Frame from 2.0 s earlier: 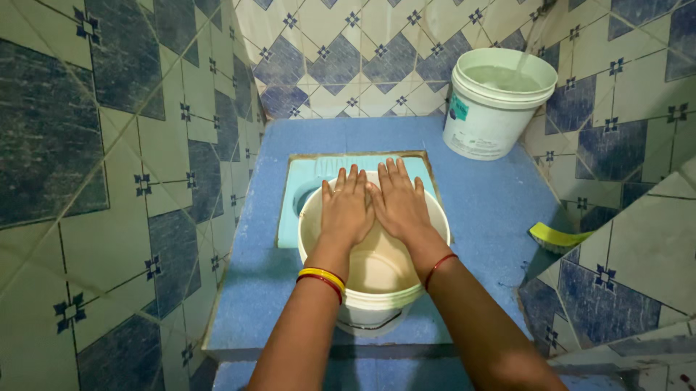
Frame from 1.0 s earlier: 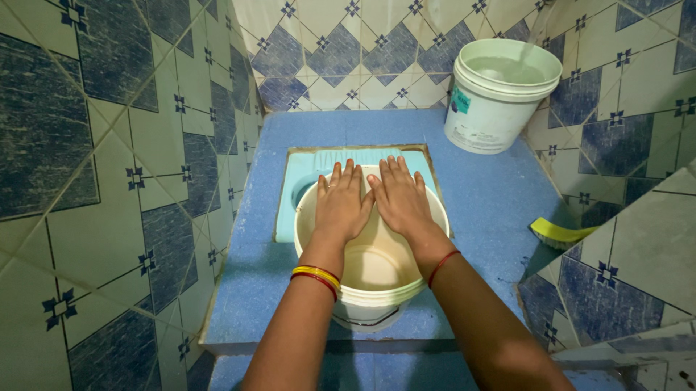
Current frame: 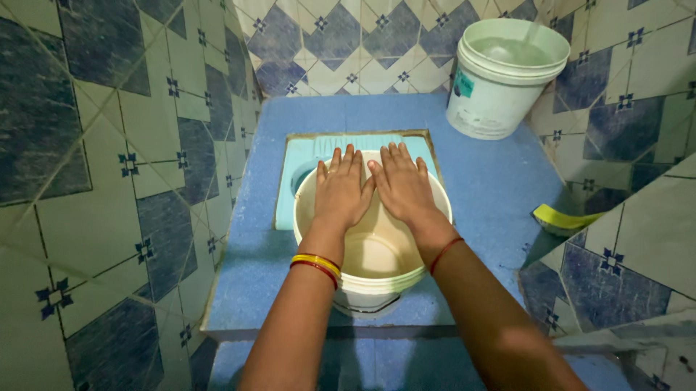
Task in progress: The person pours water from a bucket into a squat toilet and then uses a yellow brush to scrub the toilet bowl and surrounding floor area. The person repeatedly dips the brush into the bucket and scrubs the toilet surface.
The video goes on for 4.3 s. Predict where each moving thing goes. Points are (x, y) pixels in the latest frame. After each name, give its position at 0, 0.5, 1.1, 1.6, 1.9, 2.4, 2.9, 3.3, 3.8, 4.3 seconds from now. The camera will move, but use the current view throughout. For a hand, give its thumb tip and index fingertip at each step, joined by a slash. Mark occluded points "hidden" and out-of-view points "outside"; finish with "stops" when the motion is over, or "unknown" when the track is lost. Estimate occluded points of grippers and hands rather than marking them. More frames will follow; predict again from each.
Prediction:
white bucket with teal label: (505, 79) (505, 79) (505, 79) (505, 79) (505, 79) (502, 78) (511, 88) (512, 96) (513, 132) (508, 162)
left hand: (374, 177)/(356, 151) (375, 177)/(358, 151) (430, 130)/(422, 97) (466, 108)/(460, 76) (463, 110)/(454, 79) (469, 104)/(457, 72) (477, 102)/(464, 72) (478, 108)/(464, 84) (489, 119)/(475, 96) (494, 144)/(483, 127)
right hand: (374, 167)/(385, 148) (375, 166)/(387, 149) (439, 96)/(435, 100) (472, 86)/(495, 62) (482, 86)/(501, 69) (482, 83)/(496, 72) (495, 80)/(502, 84) (492, 91)/(501, 97) (489, 128)/(505, 135) (490, 156)/(497, 172)

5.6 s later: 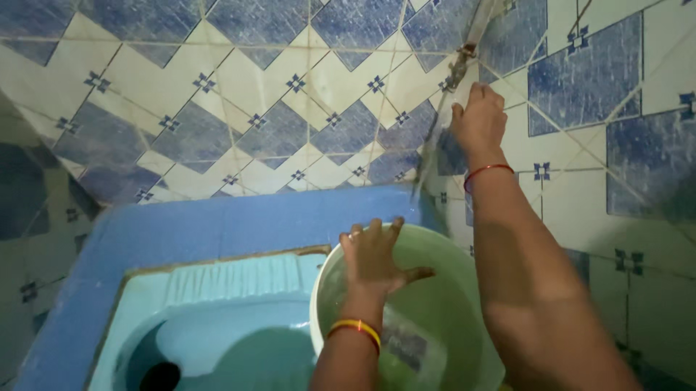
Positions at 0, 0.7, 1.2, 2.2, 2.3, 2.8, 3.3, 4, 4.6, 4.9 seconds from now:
yellow toilet brush: outside outside outside outside outside outside outside outside outside (676, 344)
metal tap handle: (468, 51) (464, 50) (454, 39) (469, 44) (468, 42) (476, 39) stops
left hand: (434, 278)/(395, 218) (435, 262)/(400, 209) (435, 262)/(402, 206) (434, 263)/(404, 208) (433, 263)/(404, 209) (433, 258)/(403, 204) (434, 253)/(411, 197) (406, 343)/(377, 248) (411, 351)/(372, 292) (401, 350)/(367, 292)
right hand: (454, 107)/(474, 85) (451, 75)/(468, 46) (448, 52)/(453, 43) (459, 65)/(469, 47) (448, 76)/(465, 45) (441, 87)/(472, 52) (420, 188)/(423, 197) (483, 230)/(491, 221) (542, 373)/(554, 375) (591, 317)/(615, 308)

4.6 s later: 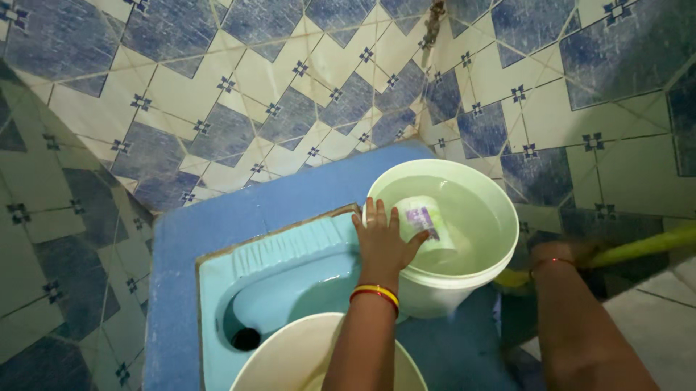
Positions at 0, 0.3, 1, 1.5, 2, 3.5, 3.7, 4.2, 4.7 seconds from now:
white bucket with teal label: (440, 237) (440, 237) (440, 237) (440, 237) (440, 237) (428, 227) (431, 231) (454, 251) (463, 256)
empty cream bucket: (321, 361) (321, 361) (321, 382) (249, 379) (225, 378) hidden hidden hidden hidden
yellow toilet brush: (604, 257) (604, 184) (350, 305) (328, 330) (297, 334) outside outside outside outside
left hand: (429, 235)/(393, 207) (421, 228)/(389, 205) (253, 340)/(204, 311) (147, 380)/(162, 375) outside (320, 337)/(324, 333) (350, 340)/(354, 348) (325, 349)/(315, 346) (306, 356)/(317, 347)
right hand: (534, 257)/(544, 258) (557, 196)/(573, 187) (339, 257)/(355, 247) (329, 269)/(348, 267) (320, 280)/(331, 275) (403, 263)/(433, 262) (408, 267)/(438, 272) (413, 282)/(444, 296) (466, 269)/(485, 282)

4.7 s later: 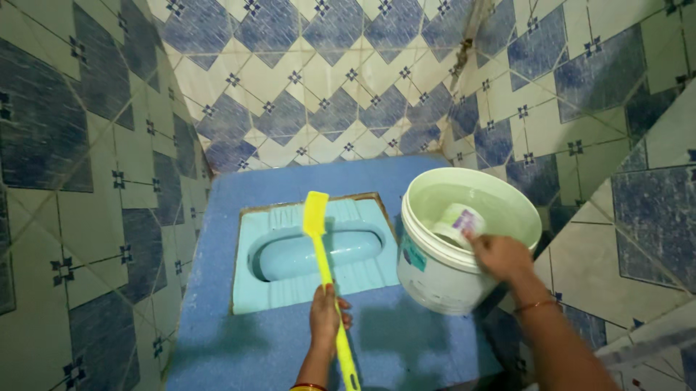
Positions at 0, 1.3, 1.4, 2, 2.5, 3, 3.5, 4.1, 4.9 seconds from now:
yellow toilet brush: (328, 289) (300, 283) (288, 280) (296, 263) (363, 256) (360, 259) (336, 224) (319, 214) (314, 242)
left hand: (330, 285)/(338, 285) (292, 270)/(300, 266) (283, 276)/(283, 270) (289, 262)/(285, 261) (324, 262)/(305, 254) (302, 272)/(287, 263) (291, 219)/(280, 211) (289, 211)/(281, 206) (251, 233)/(246, 231)
right hand: (465, 237)/(480, 253) (345, 250)/(337, 249) (314, 297)/(313, 284) (293, 271)/(302, 256) (357, 262)/(363, 261) (354, 261)/(359, 261) (348, 249)/(349, 252) (311, 240)/(312, 245) (323, 254)/(326, 245)

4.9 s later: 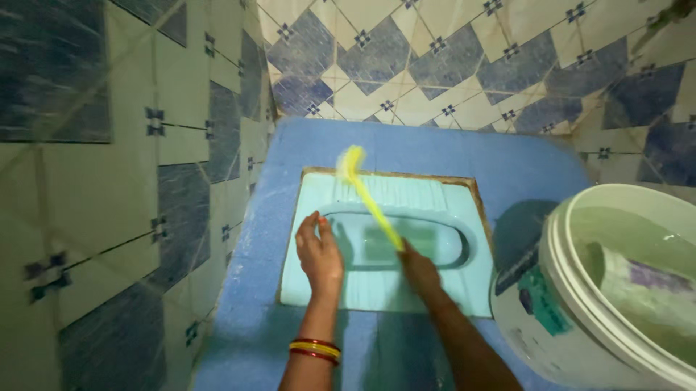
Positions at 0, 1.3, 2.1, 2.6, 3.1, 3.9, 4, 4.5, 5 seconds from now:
yellow toilet brush: (389, 232) (443, 273) (367, 256) (401, 256) (457, 276) (428, 259) (368, 271) (464, 259) (448, 271)
left hand: (323, 221)/(316, 213) (410, 311)/(382, 282) (411, 309)/(383, 277) (411, 312)/(384, 280) (411, 309)/(382, 281) (373, 321)/(366, 278) (358, 311)/(345, 271) (363, 320)/(345, 282) (396, 306)/(380, 279)
right hand: (399, 253)/(404, 239) (434, 281)/(443, 272) (366, 287)/(374, 266) (397, 280)/(402, 270) (445, 284)/(455, 276) (429, 270)/(431, 266) (377, 285)/(379, 276) (464, 266)/(468, 269) (459, 289)/(461, 277)

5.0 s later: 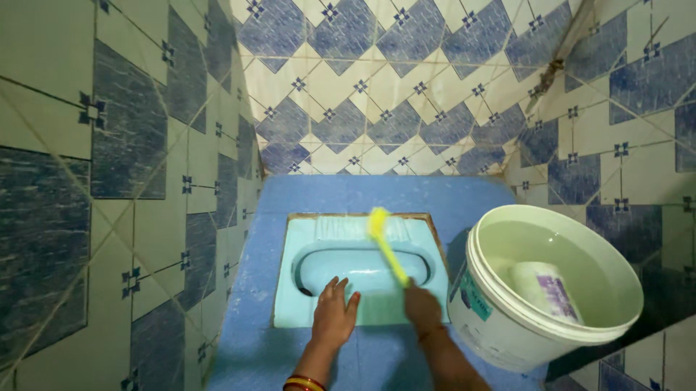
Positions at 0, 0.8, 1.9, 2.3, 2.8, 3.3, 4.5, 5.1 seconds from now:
yellow toilet brush: (400, 276) (329, 285) (340, 281) (401, 277) (423, 264) (413, 271) (397, 272) (343, 295)
left hand: (357, 294)/(344, 279) (275, 288)/(265, 285) (307, 293)/(294, 282) (329, 297)/(314, 284) (372, 281)/(355, 271) (378, 291)/(360, 279) (338, 283)/(324, 276) (299, 282)/(285, 278)
right hand: (409, 288)/(411, 280) (338, 296)/(341, 293) (344, 295)/(348, 284) (395, 288)/(400, 288) (424, 271)/(430, 271) (411, 281)/(419, 276) (387, 283)/(392, 284) (380, 306)/(372, 298)

